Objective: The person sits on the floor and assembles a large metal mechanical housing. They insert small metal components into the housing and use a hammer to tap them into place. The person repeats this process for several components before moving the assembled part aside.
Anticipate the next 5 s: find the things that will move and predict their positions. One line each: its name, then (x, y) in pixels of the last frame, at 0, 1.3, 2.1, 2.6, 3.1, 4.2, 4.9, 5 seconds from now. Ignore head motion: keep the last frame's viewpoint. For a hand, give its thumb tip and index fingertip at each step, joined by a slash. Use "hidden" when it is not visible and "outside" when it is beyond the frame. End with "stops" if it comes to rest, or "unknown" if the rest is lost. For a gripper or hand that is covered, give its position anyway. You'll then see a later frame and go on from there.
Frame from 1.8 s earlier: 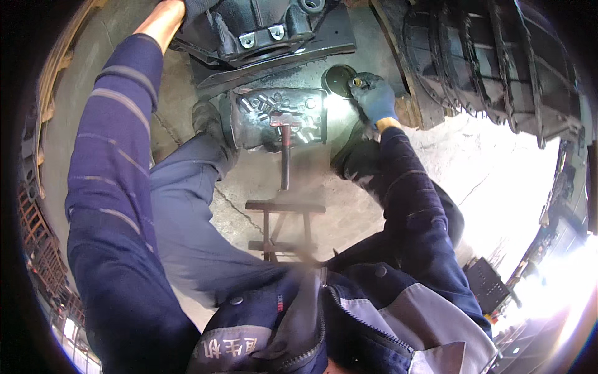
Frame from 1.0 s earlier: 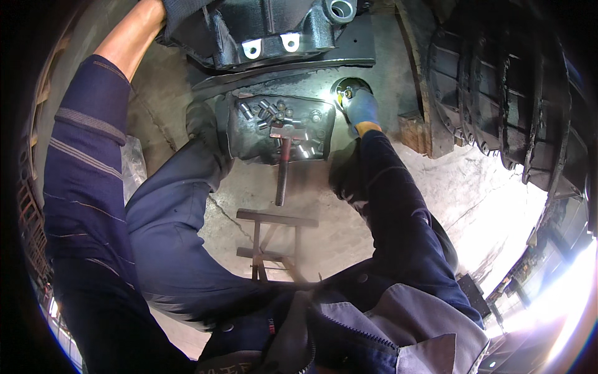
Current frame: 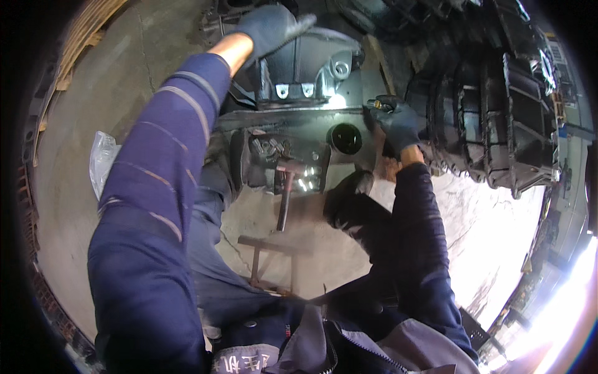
small brass bushing: (377, 103) (349, 65) (347, 65) stops
red-handled hammer: (288, 182) (288, 182) (288, 182) (288, 182) (287, 182) (372, 80) (406, 59) (401, 64)
right hand: (370, 107)/(374, 101) (347, 72)/(355, 64) (344, 73)/(353, 63) (349, 87)/(361, 70) (273, 210)/(275, 213) (367, 125)/(380, 123) (389, 118)/(401, 116) (379, 118)/(392, 118)

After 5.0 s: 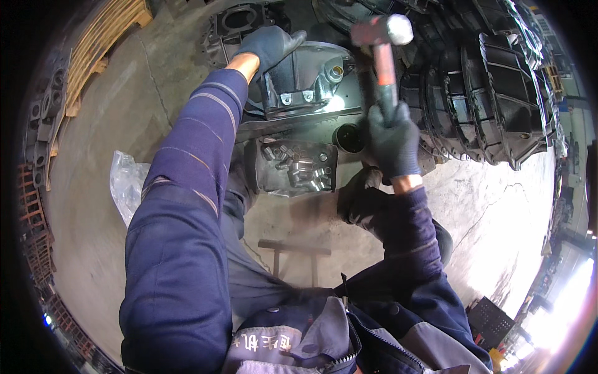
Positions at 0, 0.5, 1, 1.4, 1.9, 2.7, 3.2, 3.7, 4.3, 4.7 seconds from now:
dark metal bell housing: (297, 77) (288, 93) (292, 85) (297, 78) (297, 78) (290, 95) (297, 78) stops
red-handled hammer: (384, 62) (304, 179) (290, 183) (290, 183) (290, 183) (290, 183) (292, 177) (534, 50) (518, 55) (471, 10)
steel driver punch: (323, 157) (323, 157) (323, 159) (322, 160) (358, 86) (346, 79) (339, 75) stops
right hand: (372, 112)/(384, 111) (298, 201)/(302, 210) (318, 164)/(323, 162) (320, 160)/(318, 160) (365, 86)/(363, 72) (333, 147)/(342, 145) (289, 189)/(288, 193) (480, 96)/(476, 85) (450, 70)/(453, 64) (454, 65)/(456, 69)

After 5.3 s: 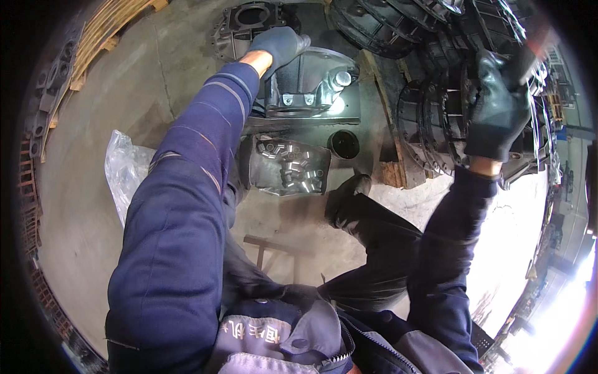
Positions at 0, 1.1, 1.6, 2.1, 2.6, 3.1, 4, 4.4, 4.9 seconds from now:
red-handled hammer: (533, 47) (557, 63) (516, 28) (461, 29) (404, 53) (383, 85) (306, 181) (294, 187) (294, 187)
steel driver punch: (342, 79) (342, 79) (342, 79) (342, 79) (342, 79) (342, 79) (342, 79) (342, 79) (345, 105)
left hand: (306, 41)/(291, 44) (307, 42)/(293, 43) (308, 43)/(293, 45) (308, 45)/(293, 45) (310, 43)/(296, 43) (313, 47)/(298, 54) (308, 46)/(294, 50) (304, 45)/(288, 54) (307, 46)/(290, 49)
right hand: (484, 72)/(477, 64) (497, 64)/(489, 68) (468, 73)/(470, 68) (450, 79)/(455, 83) (417, 99)/(428, 99) (396, 124)/(403, 124) (297, 202)/(293, 201) (339, 111)/(353, 98) (354, 108)/(359, 106)

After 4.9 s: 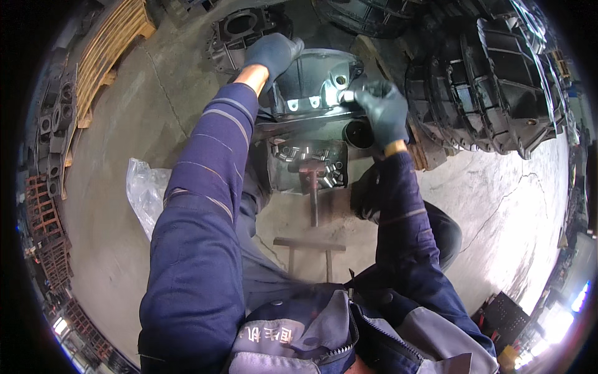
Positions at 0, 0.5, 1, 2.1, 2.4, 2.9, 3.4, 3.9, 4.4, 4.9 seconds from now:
dark metal bell housing: (306, 84) (305, 97) (309, 122) (346, 92) (359, 50) outside outside outside hidden hidden
steel driver punch: (348, 96) (329, 166) hidden hidden hidden hidden hidden hidden hidden hidden
left hand: (300, 44)/(284, 50) (299, 43)/(282, 61) (299, 59)/(288, 66) (307, 59)/(295, 88) outside unknown
right hand: (359, 97)/(364, 94) (329, 160)/(334, 158) (312, 128)/(322, 116) (387, 119)/(388, 118) (409, 29)/(393, 30) unknown

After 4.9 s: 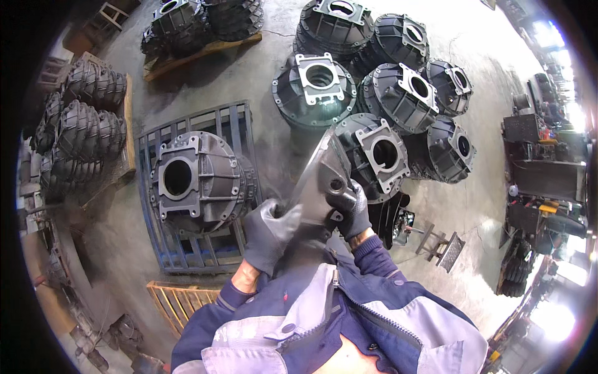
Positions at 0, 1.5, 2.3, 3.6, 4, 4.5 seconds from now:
dark metal bell housing: (318, 194) (185, 168) stops
left hand: (296, 208)/(284, 220) (289, 129)/(287, 134) (267, 94)/(276, 96) (260, 92)/(268, 95) (261, 80)/(263, 84) (299, 116)/(295, 110)
right hand: (354, 179)/(333, 180) (299, 82)/(309, 83) (307, 83)/(321, 83) (302, 80)/(317, 78) (333, 91)/(344, 88) (376, 234)/(375, 236)

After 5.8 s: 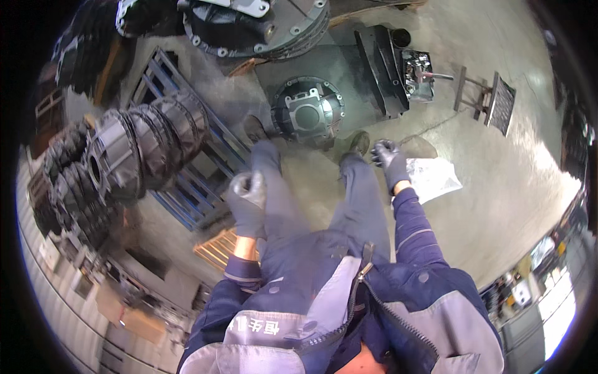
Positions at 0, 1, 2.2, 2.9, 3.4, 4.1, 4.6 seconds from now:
dark metal bell housing: (307, 110) (301, 113) (418, 106) (460, 49) (439, 63) (389, 74) (397, 77)
left hand: (257, 173)/(251, 175) (286, 159)/(279, 156) (400, 114)/(392, 126) (469, 76)/(461, 80) (446, 69)/(437, 74) (383, 71)/(371, 84) (396, 70)/(385, 83)
right hand: (376, 145)/(374, 145) (317, 100)/(315, 103) (447, 92)/(427, 89) (463, 47)/(456, 54) (450, 70)/(444, 70) (402, 80)/(394, 81) (401, 80)/(393, 76)

